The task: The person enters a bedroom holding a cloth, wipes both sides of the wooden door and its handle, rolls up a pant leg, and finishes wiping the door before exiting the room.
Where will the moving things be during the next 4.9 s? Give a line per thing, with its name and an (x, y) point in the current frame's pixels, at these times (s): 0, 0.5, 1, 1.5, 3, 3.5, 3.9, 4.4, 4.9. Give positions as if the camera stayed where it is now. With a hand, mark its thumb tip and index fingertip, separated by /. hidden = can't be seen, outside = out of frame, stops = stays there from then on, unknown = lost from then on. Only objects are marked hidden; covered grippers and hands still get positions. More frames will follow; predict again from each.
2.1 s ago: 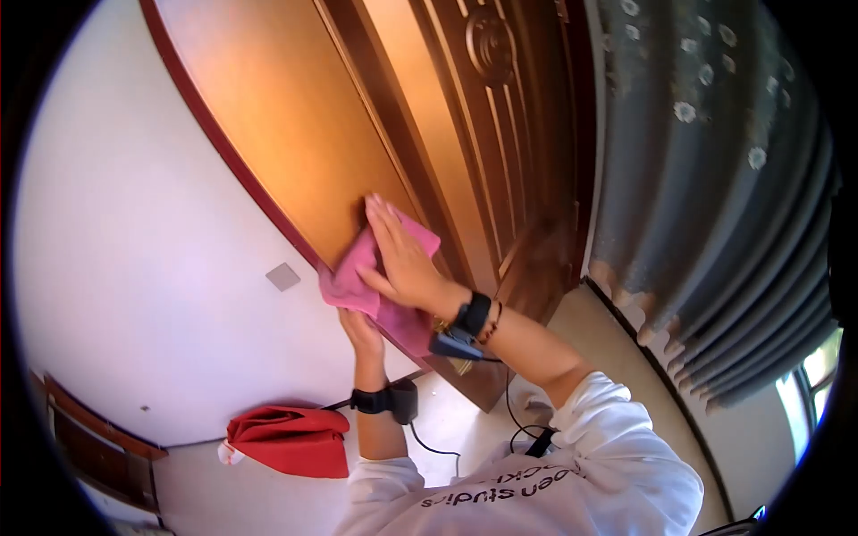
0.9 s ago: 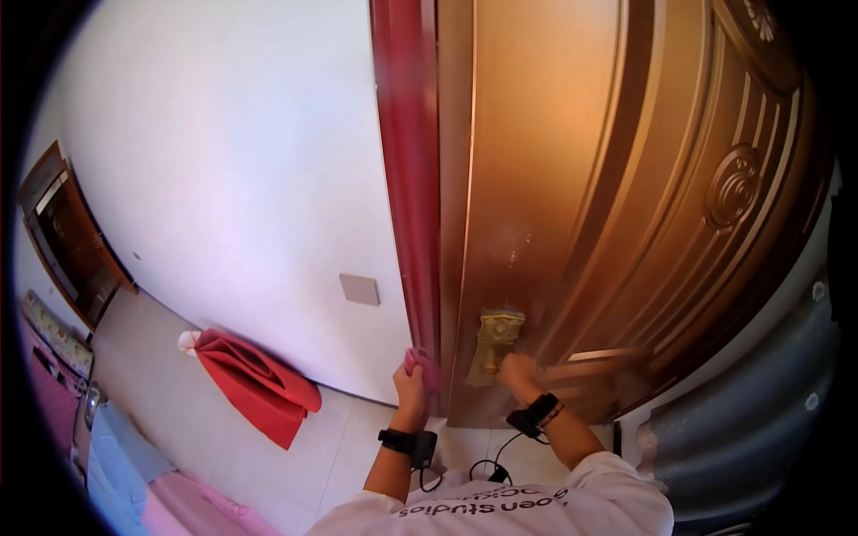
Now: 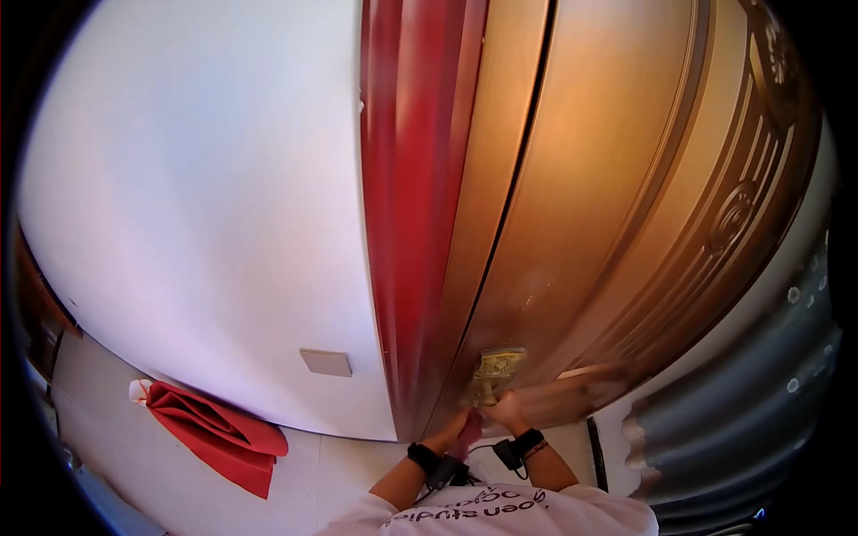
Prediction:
pink cleaning cloth: (468, 431) (484, 428) (473, 424) (475, 426) (542, 415) (574, 188) (611, 280) (729, 222) (651, 335)
carved brown wooden door with brass handle: (643, 214) (620, 249) (615, 193) stops
left hand: (471, 405)/(479, 411) (478, 394)/(486, 399) (460, 396)/(463, 398) (460, 401)/(464, 398) (510, 366)/(515, 352) (548, 222)/(554, 161) (589, 300)/(599, 258) (708, 231)/(723, 203) (652, 336)/(664, 324)
right hand: (478, 405)/(491, 400) (493, 399)/(504, 395) (565, 458)/(574, 443) (594, 476)/(600, 463) (583, 364)/(585, 348) (582, 165)/(605, 115) (614, 268)/(625, 238) (736, 218)/(752, 196) (646, 343)/(646, 331)

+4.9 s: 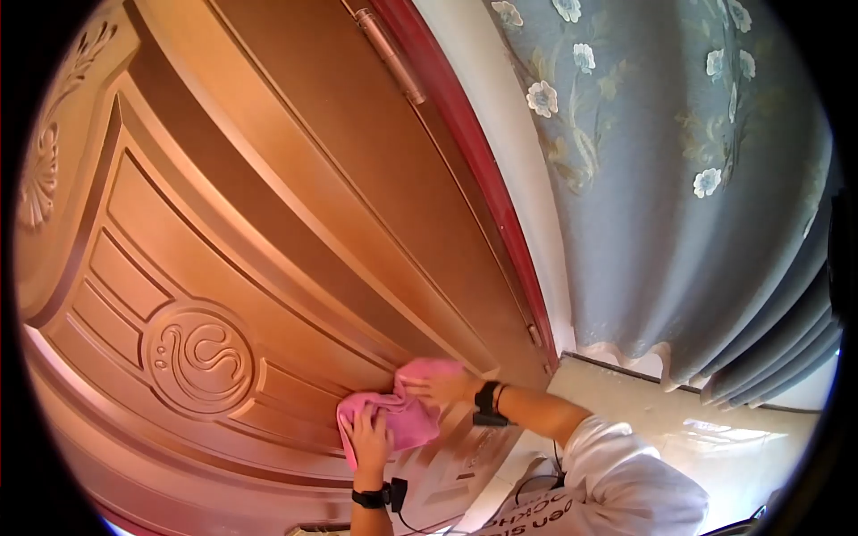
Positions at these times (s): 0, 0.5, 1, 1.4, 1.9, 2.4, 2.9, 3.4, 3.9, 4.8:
pink cleaning cloth: (399, 407) (284, 173) (428, 207) (482, 308) (530, 454) (552, 531) outside (637, 520) (647, 515) (652, 513)
left hand: (384, 427)/(381, 407) (380, 366)/(371, 345) (494, 350)/(501, 344) (540, 347)/(544, 340) (557, 438)/(561, 432) outside outside (660, 506)/(662, 508) (669, 512)/(669, 516) (667, 504)/(670, 506)
right hand: (423, 397)/(408, 391) (274, 155)/(248, 123) (423, 192)/(412, 154) (484, 293)/(470, 278) (565, 441)/(558, 441) (628, 470)/(628, 461) (664, 475)/(670, 469) (702, 488)/(705, 491) (625, 464)/(625, 459) (632, 458)/(644, 453)

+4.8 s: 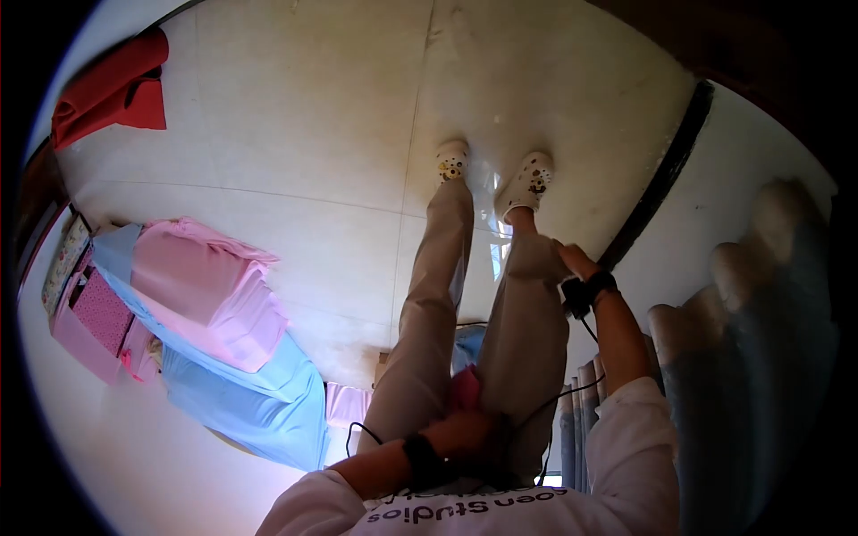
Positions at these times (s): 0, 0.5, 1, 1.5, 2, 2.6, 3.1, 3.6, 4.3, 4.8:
pink cleaning cloth: (464, 390) (479, 336) (492, 281) (481, 326) (482, 347) (471, 356) (466, 351) (470, 338) stops
left hand: (488, 443)/(482, 437) (479, 355)/(479, 349) (506, 316)/(518, 289) (496, 371)/(512, 340) (500, 404)/(513, 370) (481, 410)/(493, 385) (478, 409)/(490, 376) (480, 396)/(496, 362) (485, 402)/(497, 362) (486, 400)/(498, 362)
right hand: (551, 244)/(554, 256) (551, 292)/(551, 303) (540, 347)/(543, 355) (559, 379)/(563, 389) (544, 336)/(573, 318) (512, 365)/(549, 334) (513, 346)/(546, 309) (522, 316)/(526, 305) stops

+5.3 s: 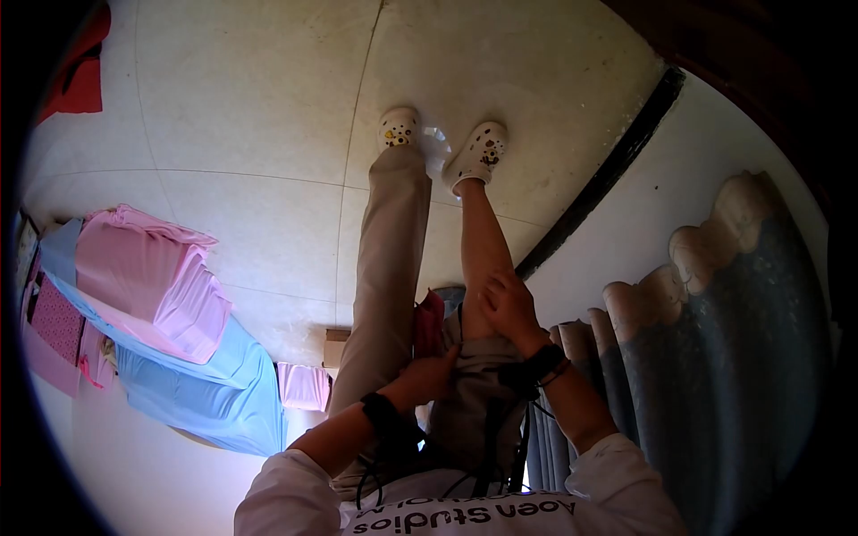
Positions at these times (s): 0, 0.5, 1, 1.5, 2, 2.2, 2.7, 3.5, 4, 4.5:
right hand: (485, 295)/(489, 285) (485, 294)/(491, 285) (485, 294)/(494, 282) (486, 295)/(496, 281) (486, 296)/(501, 281) (487, 295)/(503, 279) (486, 294)/(506, 279) (483, 320)/(518, 288) (472, 333)/(473, 308) (467, 337)/(470, 305)

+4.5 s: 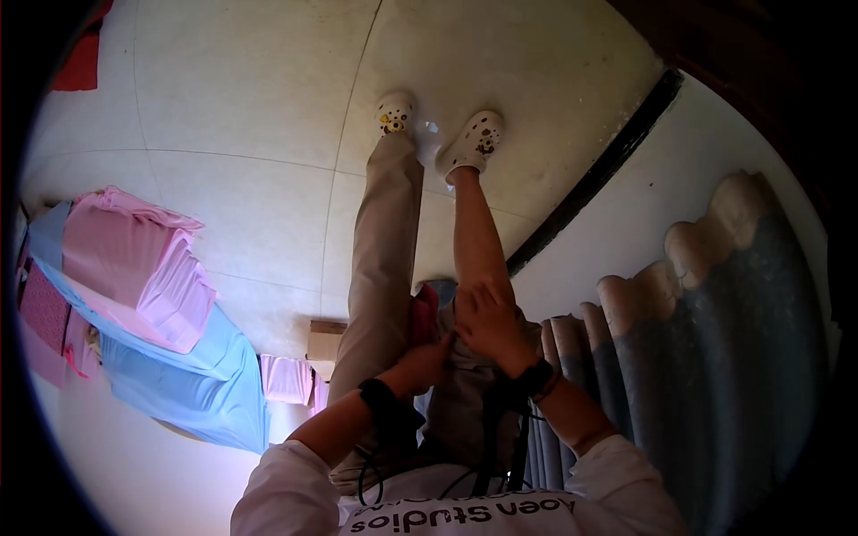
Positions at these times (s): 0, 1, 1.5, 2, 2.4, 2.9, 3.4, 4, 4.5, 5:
left hand: (447, 371)/(452, 332) (455, 364)/(456, 329) (461, 361)/(460, 326) stops
right hand: (460, 325)/(464, 292) (464, 305)/(467, 279) (470, 305)/(474, 274) (469, 306)/(476, 276) (463, 301)/(467, 271) (468, 308)/(472, 283) (468, 308)/(473, 282) (467, 308)/(473, 282) (462, 311)/(473, 283) (467, 316)/(479, 290)

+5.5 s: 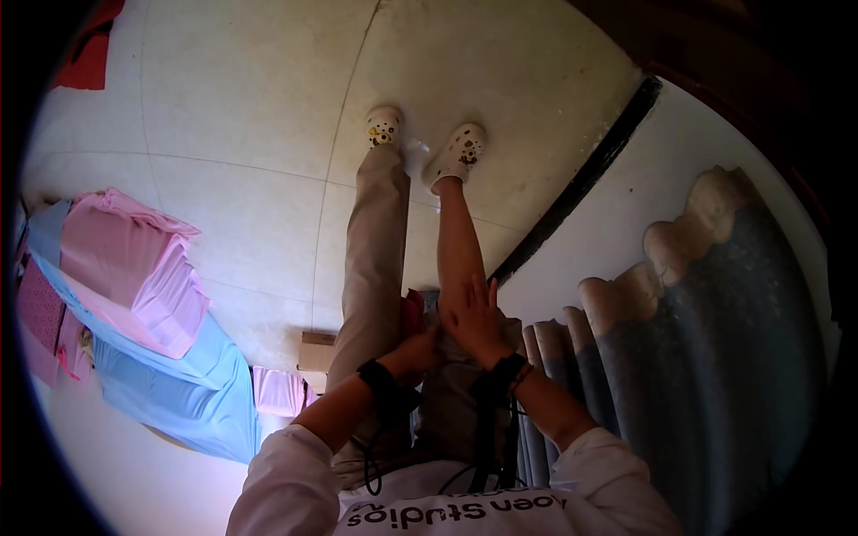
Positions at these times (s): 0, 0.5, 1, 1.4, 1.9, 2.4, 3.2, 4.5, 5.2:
pink cleaning cloth: (412, 314) (412, 312) (396, 316) (322, 368) hidden hidden hidden hidden hidden
left hand: (442, 357)/(440, 329) (441, 355)/(438, 329) (425, 356)/(416, 328) (328, 395)/(327, 356) unknown
right hand: (448, 313)/(464, 287) (451, 311)/(465, 284) (557, 315)/(567, 302) (549, 372)/(588, 343) outside unknown

